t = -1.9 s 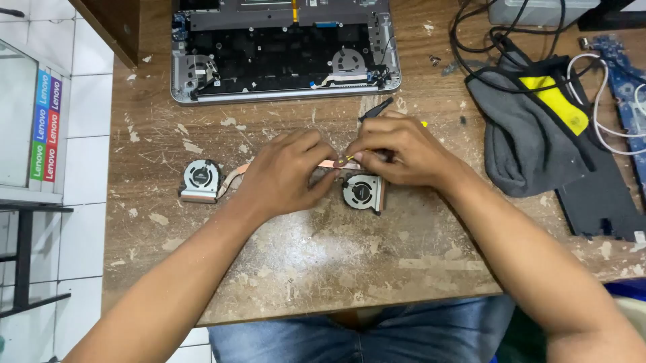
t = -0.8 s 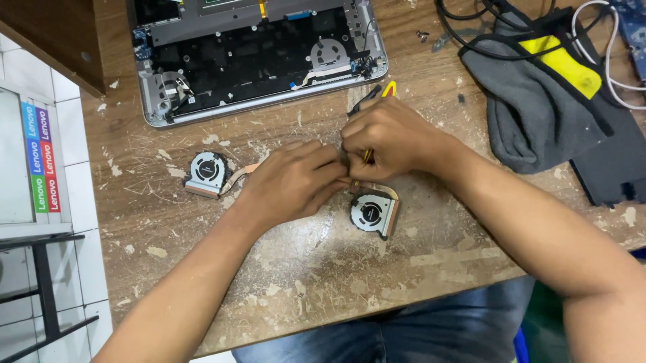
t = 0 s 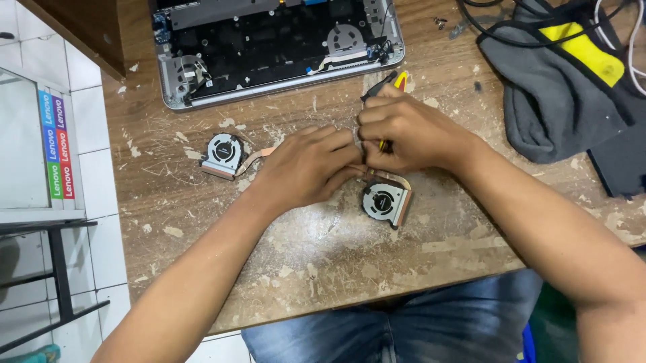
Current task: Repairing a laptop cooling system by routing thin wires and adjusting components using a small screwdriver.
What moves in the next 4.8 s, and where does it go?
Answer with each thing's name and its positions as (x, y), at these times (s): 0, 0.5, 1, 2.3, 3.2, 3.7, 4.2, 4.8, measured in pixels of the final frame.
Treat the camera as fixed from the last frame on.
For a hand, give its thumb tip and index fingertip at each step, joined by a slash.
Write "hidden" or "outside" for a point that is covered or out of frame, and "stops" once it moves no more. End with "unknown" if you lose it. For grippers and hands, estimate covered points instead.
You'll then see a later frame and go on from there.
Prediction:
small yellow and red handled tool: (388, 127) (389, 128) (391, 122) (390, 125) (393, 119) (393, 117) (388, 120) (397, 113)
left hand: (360, 171)/(354, 165) (361, 170)/(355, 165) (363, 171)/(351, 166) (361, 168)/(352, 164) (355, 161)/(352, 158) stops
right hand: (363, 148)/(376, 151) (365, 143)/(379, 146) (366, 138)/(376, 140) (365, 143)/(373, 146) (361, 131)/(379, 137) (361, 133)/(380, 136) (358, 135)/(378, 141) (361, 128)/(388, 131)

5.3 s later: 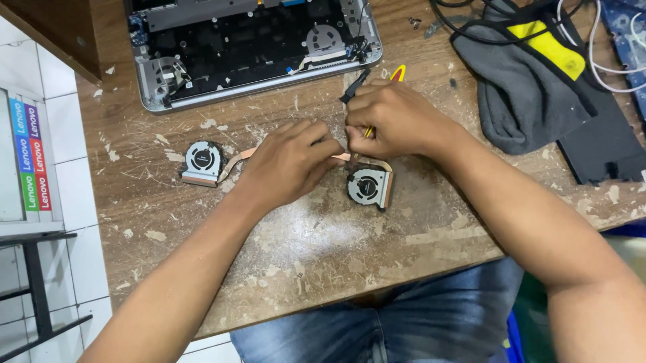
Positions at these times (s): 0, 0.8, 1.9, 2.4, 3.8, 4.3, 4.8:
dual-fan laptop heatsink assembly: (286, 162) (287, 162) (287, 162) (285, 162) (284, 156) (281, 173) (274, 184)
small yellow and red handled tool: (378, 117) (375, 118) (378, 111) (368, 117) (412, 108) stops
left hand: (337, 159)/(333, 158) (337, 161)/(334, 158) (339, 161)/(330, 158) (336, 160)/(330, 157) (328, 147)/(327, 151) (326, 171)/(320, 179) (339, 190)/(325, 182)
right hand: (344, 131)/(370, 133) (344, 133)/(365, 139) (347, 125)/(367, 132) (338, 134)/(358, 140) (369, 113)/(405, 133) (367, 114)/(407, 124) (365, 116)/(399, 123)

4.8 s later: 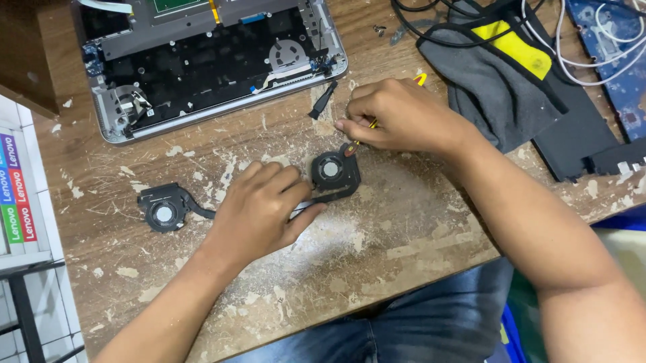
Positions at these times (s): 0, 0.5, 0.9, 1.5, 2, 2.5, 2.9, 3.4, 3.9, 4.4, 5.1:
dual-fan laptop heatsink assembly: (252, 205) (241, 215) (241, 215) (241, 215) (241, 214) (242, 215) (241, 215) stops
small yellow and red handled tool: (386, 115) (381, 116) (375, 121) (372, 119) (372, 121) (375, 127) (367, 135) (371, 121) (364, 126) (343, 142) (353, 153)
left hand: (320, 205)/(305, 197) (330, 218)/(304, 197) (326, 212)/(314, 181) (328, 210)/(325, 183) (326, 207)/(325, 182) (327, 207)/(326, 182) (326, 207)/(323, 183) (326, 207)/(321, 179) (321, 210)/(309, 171) (316, 212)/(304, 166) (283, 208)/(301, 159)
right hand: (341, 128)/(375, 132) (337, 127)/(369, 134) (334, 130)/(356, 145) (346, 152)/(346, 148) (346, 164)/(355, 155) (356, 159)/(355, 161) (350, 173)/(351, 174) (349, 154)/(352, 155) (343, 160)/(341, 159) (310, 175)/(318, 170) (333, 195)/(334, 192)

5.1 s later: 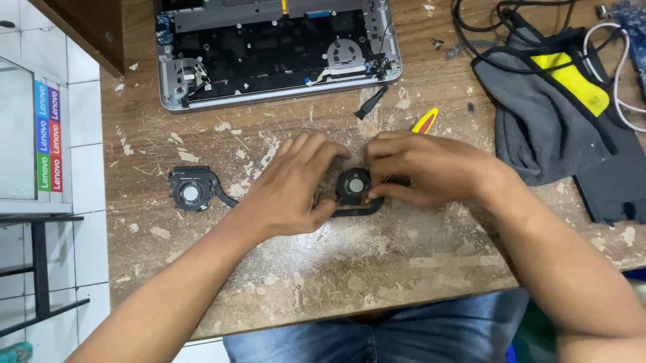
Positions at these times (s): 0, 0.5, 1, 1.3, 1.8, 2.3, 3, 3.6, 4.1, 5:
small yellow and red handled tool: (400, 158) (391, 154) (402, 143) (397, 146) (400, 141) (399, 141) (395, 140) (395, 143) (396, 141) (389, 146)
left hand: (321, 200)/(346, 156) (325, 201)/(345, 169) (332, 201)/(347, 168) (336, 201)/(347, 168) (339, 198)/(348, 167) (338, 198)/(347, 167) (339, 197)/(345, 168) (338, 197)/(347, 165) (336, 199)/(349, 160) (334, 207)/(349, 147)
right hand: (373, 196)/(374, 193) (359, 188)/(365, 184) (370, 176)/(377, 172) (365, 178)/(371, 175) (364, 173)/(371, 169) (364, 172)/(372, 169) (357, 167)/(366, 165) (356, 171)/(367, 164) (358, 168)/(369, 162) (352, 172)/(362, 167)

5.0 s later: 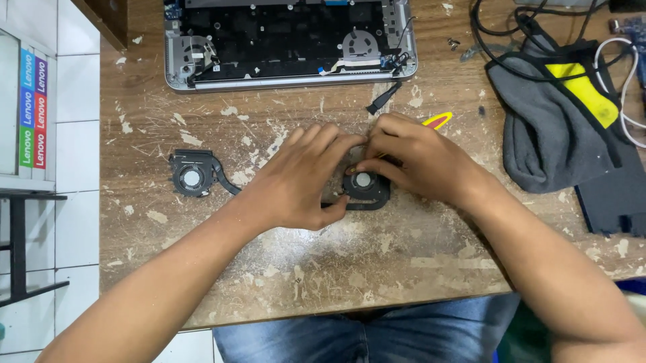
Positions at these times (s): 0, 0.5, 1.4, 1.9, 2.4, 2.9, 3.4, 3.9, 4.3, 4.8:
small yellow and red handled tool: (400, 143) (401, 143) (411, 158) (429, 151) (429, 151) (433, 135) (427, 142) (423, 154) (432, 130) (433, 130)
left hand: (340, 202)/(359, 141) (340, 203)/(361, 139) (332, 192)/(356, 161) (345, 194)/(362, 161) stops
right hand: (360, 167)/(370, 163) (361, 164)/(372, 159) (378, 195)/(382, 194) (399, 187)/(403, 183) (398, 188)/(402, 181) (400, 162)/(406, 162) (392, 169)/(397, 169) (392, 189)/(397, 183) (392, 155)/(409, 153) (396, 155)/(406, 153)

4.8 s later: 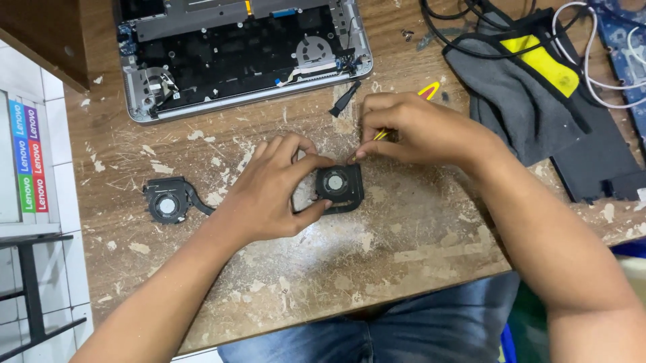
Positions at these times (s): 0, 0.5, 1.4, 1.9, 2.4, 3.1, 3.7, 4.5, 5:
small yellow and red handled tool: (394, 124) (387, 130) (369, 139) (362, 149) (366, 165) (400, 150) (404, 145) (398, 154) (395, 152)
left hand: (325, 205)/(330, 168) (326, 206)/(329, 167) (325, 206)/(325, 152) (306, 208)/(323, 156) (300, 211)/(324, 156) (301, 209)/(326, 166) stops
right hand: (362, 154)/(372, 151) (357, 162)/(364, 158) (334, 167)/(346, 162) (327, 177)/(337, 175) (335, 196)/(338, 195) (372, 185)/(371, 185) (367, 177)/(369, 178) (366, 188)/(366, 188) (363, 183)/(365, 184)

